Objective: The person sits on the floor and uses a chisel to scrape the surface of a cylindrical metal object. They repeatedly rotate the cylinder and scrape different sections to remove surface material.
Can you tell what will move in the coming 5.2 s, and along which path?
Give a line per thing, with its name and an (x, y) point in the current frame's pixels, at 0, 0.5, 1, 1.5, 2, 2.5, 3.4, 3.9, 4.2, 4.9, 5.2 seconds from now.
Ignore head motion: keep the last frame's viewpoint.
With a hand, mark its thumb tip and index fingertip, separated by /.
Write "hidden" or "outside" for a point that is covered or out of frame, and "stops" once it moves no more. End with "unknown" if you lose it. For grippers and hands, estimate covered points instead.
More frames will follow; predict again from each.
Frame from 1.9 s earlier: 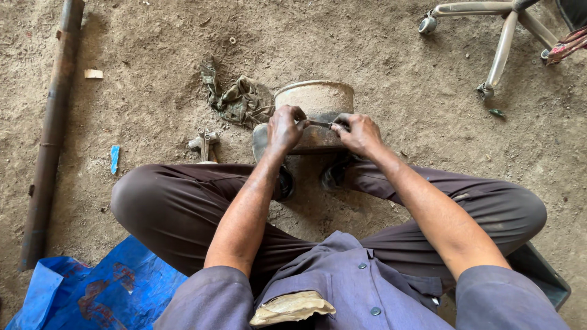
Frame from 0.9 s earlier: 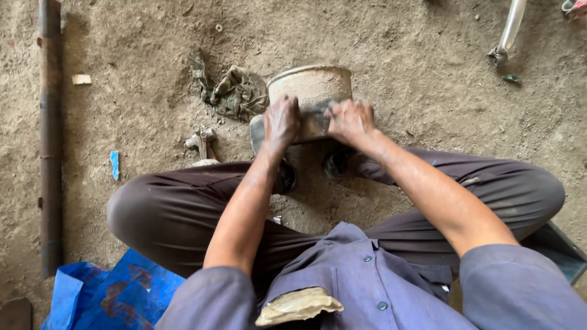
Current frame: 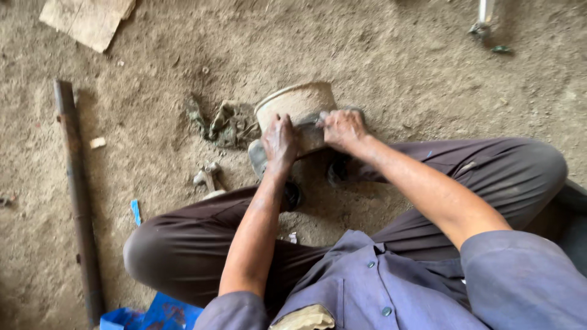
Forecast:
rusty metal cylinder: (298, 117) (298, 117) (298, 117) (298, 117) (298, 117) (298, 117) (298, 117) (298, 117) (299, 121) (335, 131) (333, 124)
thin metal chisel: (309, 124) (307, 132) (306, 130) (306, 130) (306, 132) (307, 131) (308, 138) (312, 145) (316, 138) (381, 140) (378, 130)
left hand: (291, 130)/(287, 126) (288, 137)/(286, 133) (290, 136)/(284, 131) (284, 138)/(282, 130) (287, 139)/(283, 132) (286, 138)/(284, 134) (285, 142)/(284, 142) (294, 139)/(289, 138) (284, 115)/(269, 118) (311, 109)/(293, 91) (308, 99)/(303, 101)
right hand: (325, 121)/(329, 124) (321, 132)/(323, 130) (320, 128)/(322, 128) (321, 129)/(321, 128) (319, 132)/(319, 131) (316, 131)/(320, 133) (317, 138)/(326, 137) (320, 147)/(325, 145) (322, 143)/(329, 145) (377, 146)/(367, 152) (375, 134)/(364, 140)

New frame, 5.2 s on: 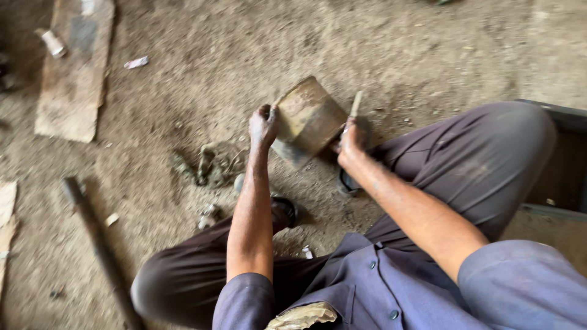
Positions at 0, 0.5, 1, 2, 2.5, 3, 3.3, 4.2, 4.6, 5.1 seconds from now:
rusty metal cylinder: (306, 121) (286, 121) (279, 138) (277, 155) (273, 154) (272, 153) (271, 156) (273, 155) (269, 154) (273, 148)
thin metal chisel: (354, 111) (340, 113) (322, 131) (313, 148) (317, 146) (314, 148) (313, 151) (302, 157) (298, 158) (297, 158)
left hand: (276, 107)/(274, 110) (254, 104)/(260, 110) (249, 117)/(251, 119) (239, 116)/(256, 118) (245, 119)/(253, 119) (244, 114)/(253, 115) (242, 116)/(253, 118) (263, 121)/(244, 117) (264, 120)/(248, 113) (260, 119)/(254, 112)
right hand: (353, 116)/(344, 125) (344, 114)/(334, 120) (322, 130)/(317, 135) (314, 145)/(310, 154) (317, 141)/(312, 151) (316, 145)/(311, 154) (314, 145)/(311, 155) (302, 151)/(300, 161) (299, 151)/(296, 162) (297, 154)/(296, 161)

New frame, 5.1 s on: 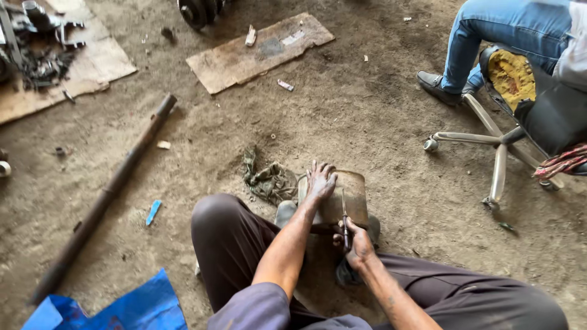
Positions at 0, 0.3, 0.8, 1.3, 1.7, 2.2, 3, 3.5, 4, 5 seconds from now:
rusty metal cylinder: (334, 199) (337, 201) (341, 199) (345, 205) (342, 193) stops
thin metal chisel: (345, 221) (348, 219) (360, 221) (354, 197) (350, 202) (347, 191) (343, 207) (346, 213) (347, 224) (354, 217)
left hand: (336, 174)/(334, 167) (335, 170)/(338, 171) (330, 157)/(337, 165) (344, 194)/(347, 184) (340, 199)/(334, 198) (332, 190)/(331, 187) (325, 202)/(327, 197) (327, 210)/(329, 205) (330, 216)/(331, 210) (338, 207)/(343, 200)
right hand: (348, 218)/(342, 223) (351, 219)/(346, 222) (363, 207)/(353, 213) (361, 203)/(364, 204) (360, 208)/(364, 207) (360, 194)/(361, 195) (359, 213)/(357, 211) (360, 218)/(357, 214) (361, 230)/(357, 223) (364, 222)/(361, 215)

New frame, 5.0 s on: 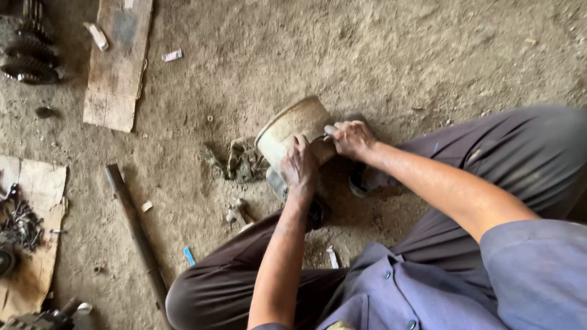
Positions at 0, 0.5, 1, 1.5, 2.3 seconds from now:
thin metal chisel: (322, 137) (321, 136) (320, 128) (319, 120) (311, 121)
left hand: (299, 145)/(297, 135) (301, 143)/(301, 136) (301, 135)/(299, 125) (304, 124)/(300, 122) (291, 123)/(289, 118)
right hand: (335, 130)/(328, 127) (334, 131)/(328, 129) (331, 125)/(327, 125) (330, 116)/(324, 110) (318, 119)/(318, 116)

